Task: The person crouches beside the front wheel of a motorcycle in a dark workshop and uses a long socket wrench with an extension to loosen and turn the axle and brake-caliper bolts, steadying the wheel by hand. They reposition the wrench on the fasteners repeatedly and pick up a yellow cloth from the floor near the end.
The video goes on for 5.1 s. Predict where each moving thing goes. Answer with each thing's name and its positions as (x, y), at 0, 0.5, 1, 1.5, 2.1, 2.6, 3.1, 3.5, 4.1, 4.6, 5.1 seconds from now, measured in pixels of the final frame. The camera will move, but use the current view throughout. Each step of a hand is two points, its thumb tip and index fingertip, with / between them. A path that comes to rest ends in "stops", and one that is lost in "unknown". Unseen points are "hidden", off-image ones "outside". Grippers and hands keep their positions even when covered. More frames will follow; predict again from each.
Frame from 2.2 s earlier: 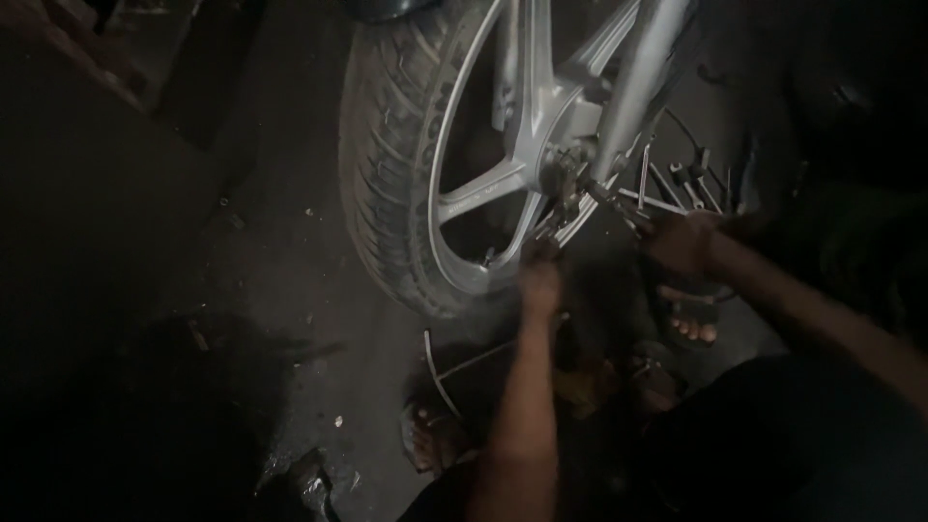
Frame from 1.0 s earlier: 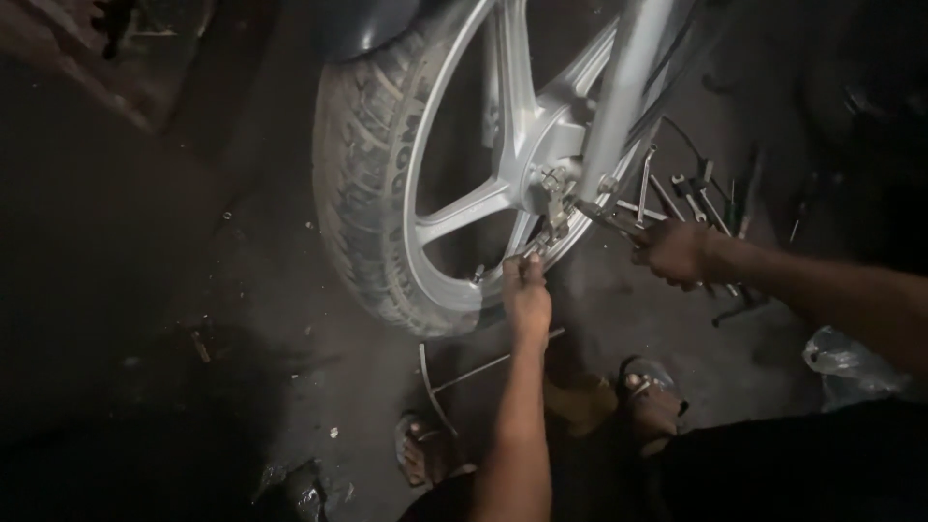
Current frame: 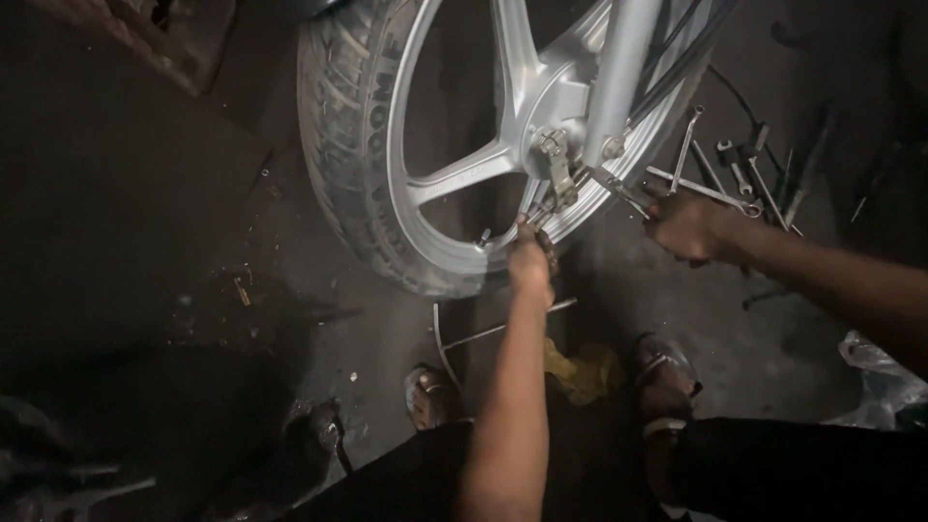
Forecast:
right hand: (682, 242)/(667, 228) (663, 244)/(654, 225) (657, 233)/(658, 228) (647, 229)/(655, 234) (647, 223)/(654, 211) (643, 222)/(651, 219) (641, 230)/(641, 217) (641, 226)/(655, 230) (640, 225)/(647, 223) (647, 229)/(656, 229) (653, 245)/(654, 233)

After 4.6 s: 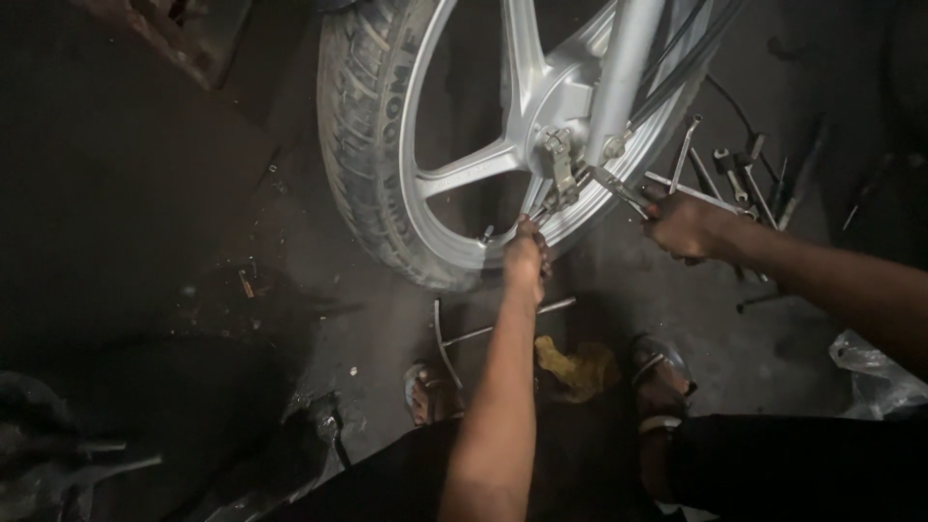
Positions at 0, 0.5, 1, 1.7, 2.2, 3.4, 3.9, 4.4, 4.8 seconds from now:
T-handle socket wrench: (486, 329) (486, 329) (486, 329) (511, 326) (510, 325) (467, 298) (470, 283) (465, 276) (471, 282)
metal pliers: (622, 191) (623, 196) (630, 218) (631, 190) stops
left hand: (530, 219)/(539, 240) (523, 216)/(538, 247) (516, 218)/(536, 248) (495, 321)/(488, 317) (473, 336)/(468, 337) (416, 354)/(422, 338) (421, 338)/(423, 320) (424, 321)/(421, 312) (418, 297)/(424, 316)
right hand: (647, 227)/(656, 228) (652, 244)/(654, 233) (660, 261)/(655, 266) (648, 224)/(641, 217) (640, 217)/(656, 216) (640, 221)/(654, 230) (641, 216)/(649, 221) (657, 235)/(654, 227) (660, 229)/(650, 218)

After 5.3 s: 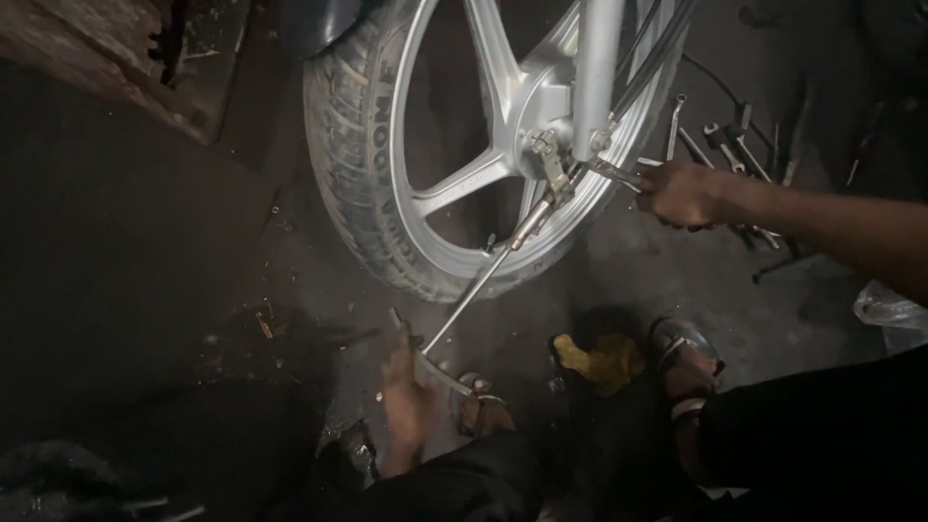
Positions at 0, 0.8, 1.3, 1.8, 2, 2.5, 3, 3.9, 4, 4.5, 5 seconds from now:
left hand: (440, 366)/(420, 334) (424, 357)/(423, 333) (431, 363)/(417, 335) (431, 359)/(422, 336) (415, 352)/(410, 336) (419, 358)/(416, 330) (418, 354)/(416, 335) (422, 361)/(421, 342) (434, 358)/(423, 335) (428, 366)/(425, 337) (420, 361)/(418, 339)
right hand: (650, 212)/(650, 204) (641, 203)/(656, 210) (653, 208)/(656, 203) (662, 213)/(661, 202) stops

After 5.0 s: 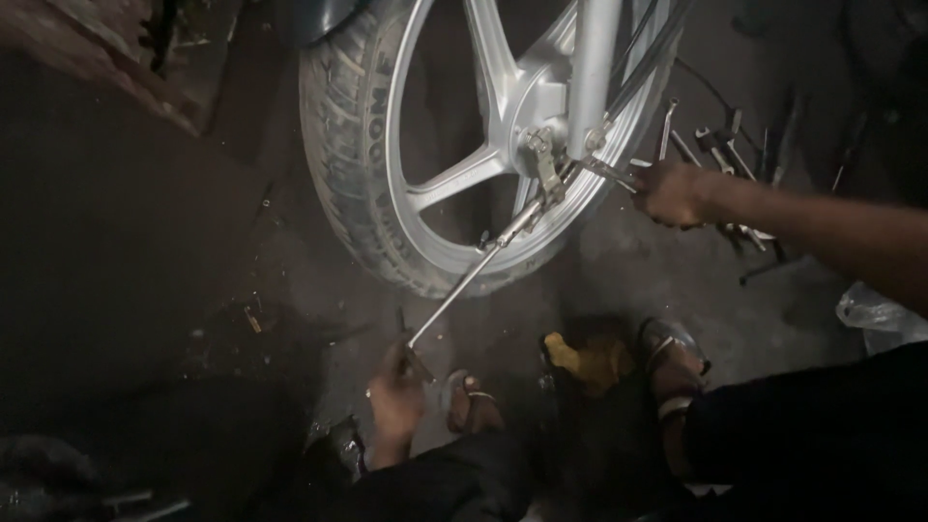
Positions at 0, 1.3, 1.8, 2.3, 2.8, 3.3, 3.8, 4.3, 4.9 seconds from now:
right hand: (653, 212)/(655, 204) (636, 203)/(655, 213) (641, 211)/(651, 209) (649, 212)/(653, 203) (654, 215)/(653, 204) (654, 215)/(655, 206) (644, 210)/(652, 201) (641, 209)/(652, 208) (634, 208)/(650, 206)

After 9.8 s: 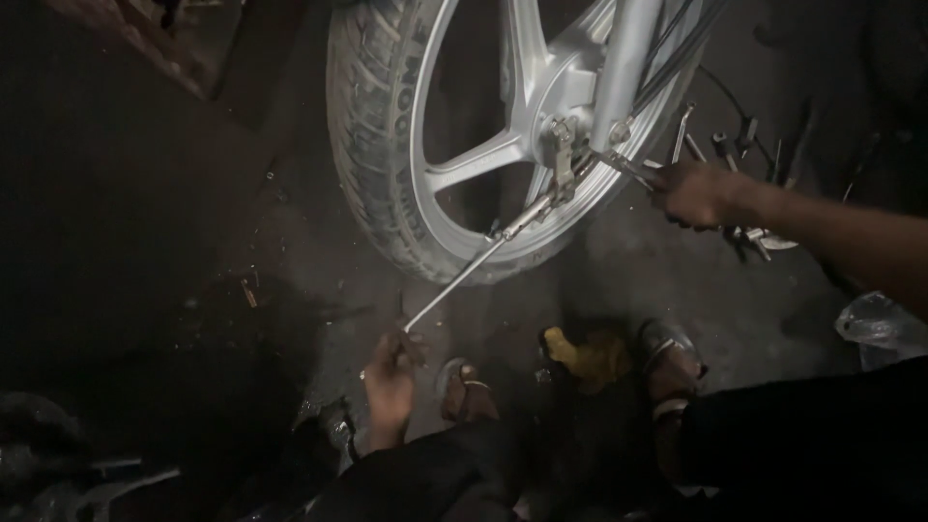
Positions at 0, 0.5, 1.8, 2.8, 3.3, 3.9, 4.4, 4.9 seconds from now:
left hand: (406, 343)/(412, 333) (399, 340)/(394, 320) (407, 334)/(402, 316) (405, 344)/(409, 332) (400, 338)/(399, 321) (398, 347)/(402, 332) (396, 330)/(386, 318) (404, 336)/(397, 325)

